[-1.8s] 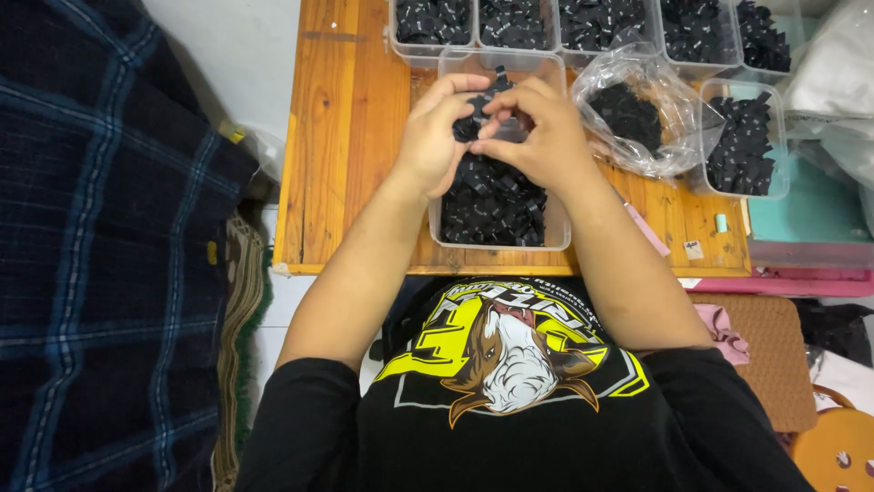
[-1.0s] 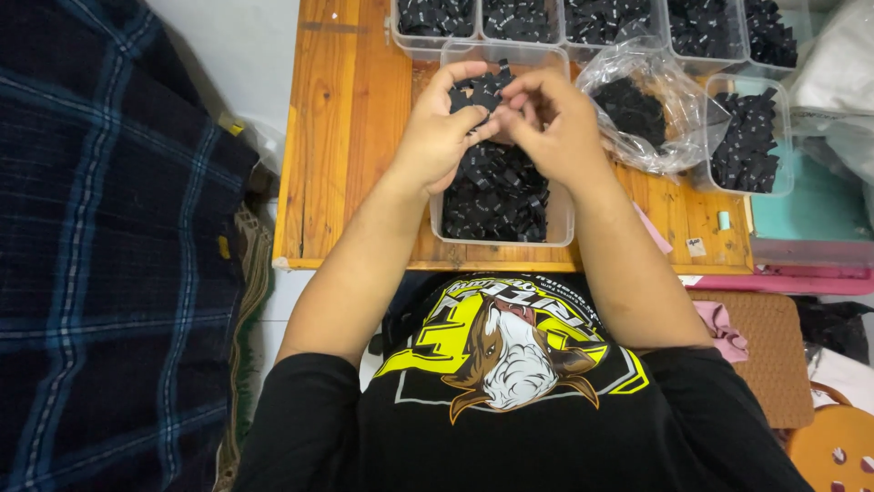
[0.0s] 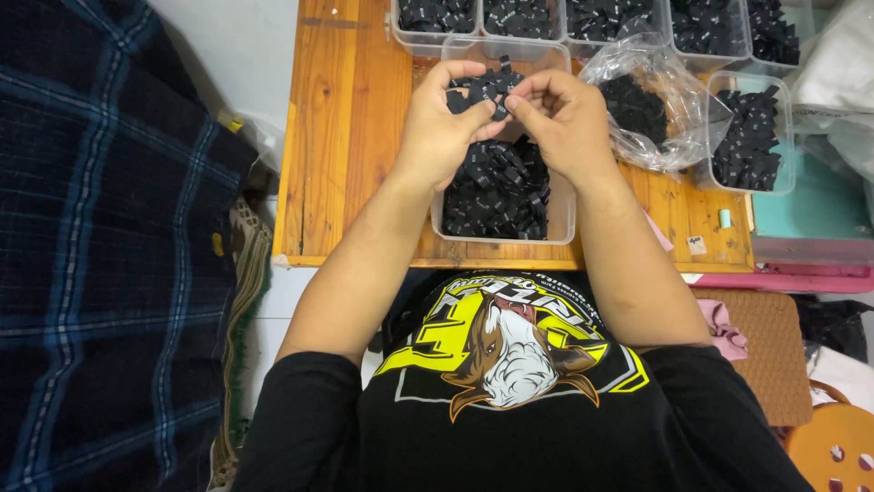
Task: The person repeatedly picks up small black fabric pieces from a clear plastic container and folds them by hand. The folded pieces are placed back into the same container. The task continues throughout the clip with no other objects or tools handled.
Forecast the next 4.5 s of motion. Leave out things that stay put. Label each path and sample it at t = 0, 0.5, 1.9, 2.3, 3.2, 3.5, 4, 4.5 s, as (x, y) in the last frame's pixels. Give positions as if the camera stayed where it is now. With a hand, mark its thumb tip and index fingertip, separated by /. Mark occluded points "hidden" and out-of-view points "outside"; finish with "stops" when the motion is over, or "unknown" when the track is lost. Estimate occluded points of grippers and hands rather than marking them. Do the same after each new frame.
left hand: (495, 101)/(487, 73) (502, 104)/(490, 78) (492, 93)/(487, 77) (488, 91)/(484, 78) (493, 94)/(488, 80) (478, 100)/(485, 79) (495, 102)/(487, 80) (469, 101)/(481, 79)
right hand: (508, 100)/(512, 98) (513, 95)/(511, 79) (524, 86)/(526, 88) (529, 73)/(528, 76) (524, 76)/(519, 64) (528, 85)/(525, 86) (508, 99)/(511, 100) (527, 75)/(526, 81)

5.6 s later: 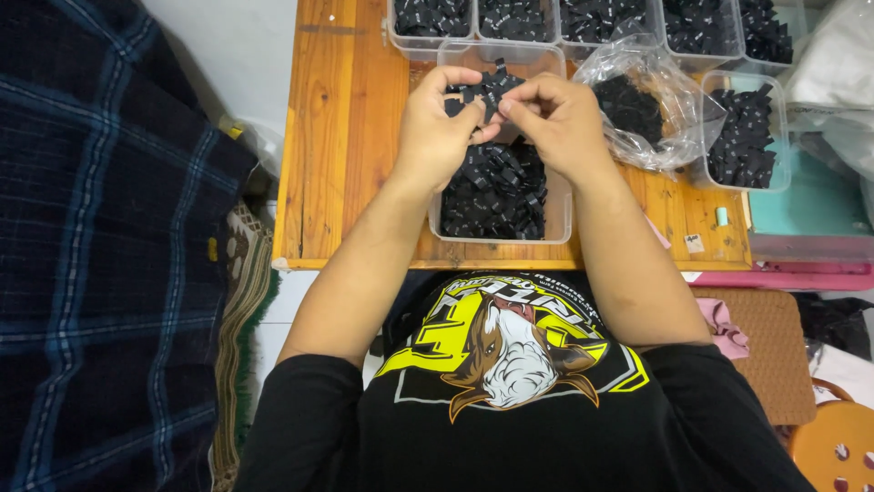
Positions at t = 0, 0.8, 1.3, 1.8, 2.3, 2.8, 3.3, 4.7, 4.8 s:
handful of small black fabric labels: (457, 107) (458, 105) (466, 117) (467, 120) (472, 118) (474, 109) (483, 99) (463, 102) (462, 101)
left hand: (482, 103)/(480, 80) (484, 99)/(483, 81) (461, 109)/(480, 79) (467, 93)/(488, 86) (473, 95)/(493, 91) (469, 89)/(498, 82) (484, 95)/(499, 76) (490, 102)/(491, 71) (491, 98)/(491, 74)
right hand: (503, 104)/(504, 105) (506, 98)/(507, 98) (505, 102)/(500, 70) (475, 143)/(485, 127) (473, 135)/(494, 123) (485, 122)/(495, 117) (499, 110)/(505, 111) (497, 112)/(496, 94) (496, 109)/(497, 91)

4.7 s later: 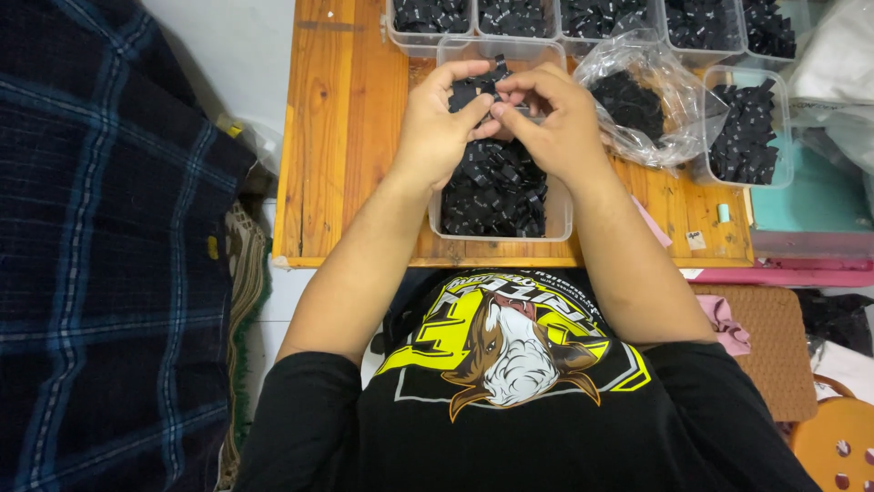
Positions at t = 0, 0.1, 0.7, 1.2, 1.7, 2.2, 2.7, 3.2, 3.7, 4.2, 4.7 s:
left hand: (491, 98)/(492, 67) (491, 94)/(492, 70) (468, 90)/(474, 72) (461, 89)/(474, 71) (461, 90)/(473, 72) (481, 93)/(484, 77) (492, 100)/(490, 79) (475, 97)/(481, 77) (490, 100)/(490, 73) (504, 113)/(500, 79) (478, 100)/(488, 77)
right hand: (497, 108)/(497, 90) (497, 106)/(497, 87) (521, 84)/(518, 86) (526, 76)/(522, 84) (521, 81)/(512, 66) (505, 105)/(504, 101) (508, 99)/(505, 91) (520, 82)/(518, 81) (503, 99)/(500, 91) (510, 99)/(508, 95) (533, 77)/(534, 64)

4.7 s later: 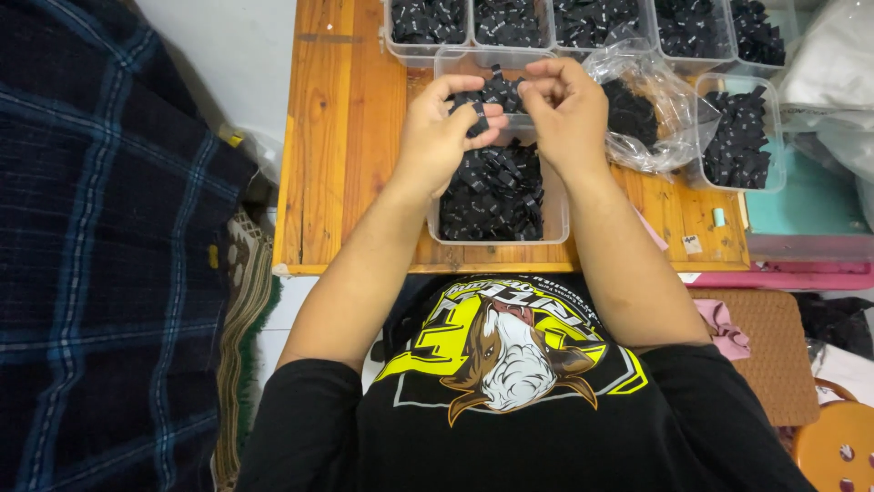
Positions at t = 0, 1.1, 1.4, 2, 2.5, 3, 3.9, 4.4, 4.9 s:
left hand: (472, 109)/(483, 86) (482, 119)/(492, 84) (492, 110)/(494, 87) (492, 106)/(494, 101) (463, 115)/(484, 90) (478, 106)/(483, 87) (483, 108)/(482, 82) (483, 106)/(479, 68) (490, 111)/(481, 74)
right hand: (526, 85)/(527, 73) (533, 80)/(527, 74) (510, 103)/(510, 71) (502, 109)/(508, 94) (511, 91)/(508, 88) (487, 110)/(487, 98) (489, 121)/(488, 107) (495, 117)/(499, 112) (507, 100)/(513, 80)

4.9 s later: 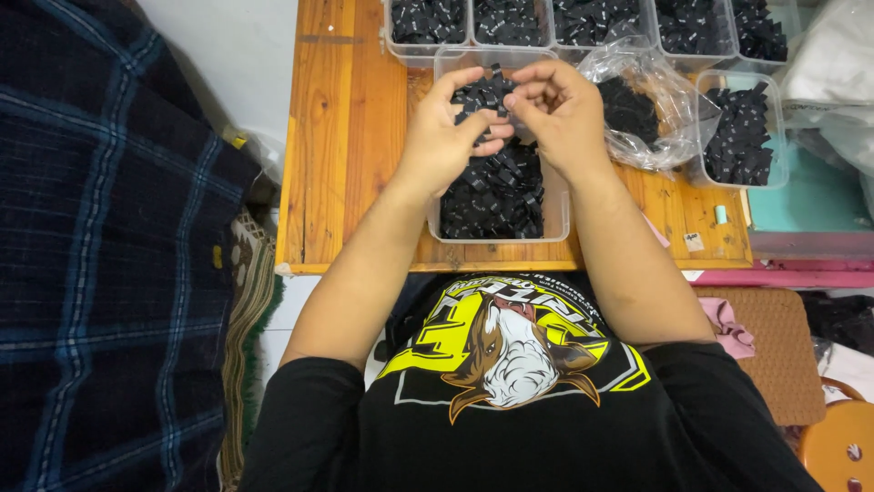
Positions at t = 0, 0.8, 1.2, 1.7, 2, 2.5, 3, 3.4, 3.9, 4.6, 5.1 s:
left hand: (492, 110)/(482, 73) (472, 110)/(480, 72) (487, 110)/(487, 74) (495, 112)/(494, 80) (478, 116)/(489, 85) (474, 119)/(486, 84) (476, 120)/(490, 90) (475, 122)/(490, 87) (478, 121)/(489, 82) (474, 112)/(487, 83) (483, 114)/(493, 82)
right hand: (508, 99)/(514, 79) (490, 112)/(486, 92) (515, 95)/(519, 93) (503, 108)/(506, 95) (515, 93)/(516, 76) (509, 96)/(500, 78) (494, 118)/(492, 110) (512, 118)/(492, 104) (496, 116)/(495, 115) (514, 88)/(512, 77) (494, 115)/(491, 107)

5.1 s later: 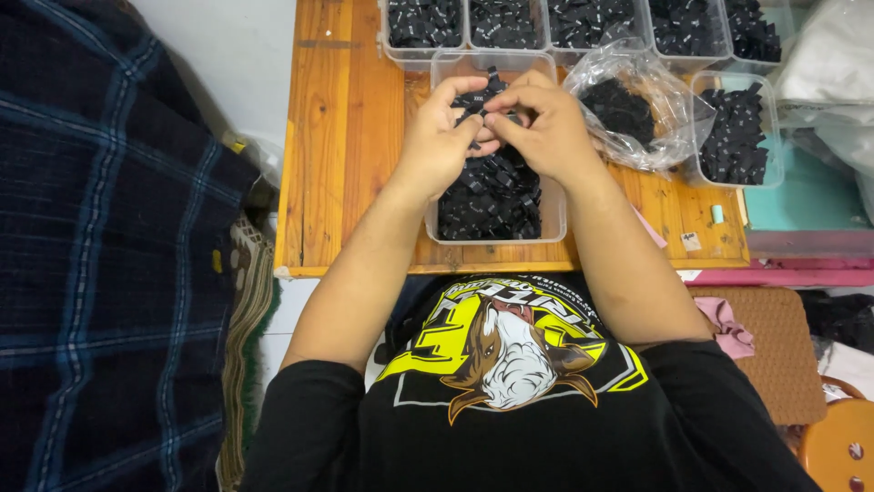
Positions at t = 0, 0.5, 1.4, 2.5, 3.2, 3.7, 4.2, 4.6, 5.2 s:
left hand: (478, 117)/(488, 85) (489, 119)/(494, 83) (462, 124)/(481, 84) (484, 117)/(485, 79) (462, 125)/(479, 84) (481, 126)/(487, 80) (483, 128)/(487, 69) (475, 127)/(476, 61) (456, 114)/(453, 56)
right hand: (489, 118)/(486, 109) (491, 112)/(492, 110) (517, 81)/(511, 63) (490, 115)/(493, 103) (516, 86)/(511, 59) (488, 116)/(486, 107) (486, 126)/(484, 113) (486, 128)/(481, 114) (508, 89)/(506, 94)

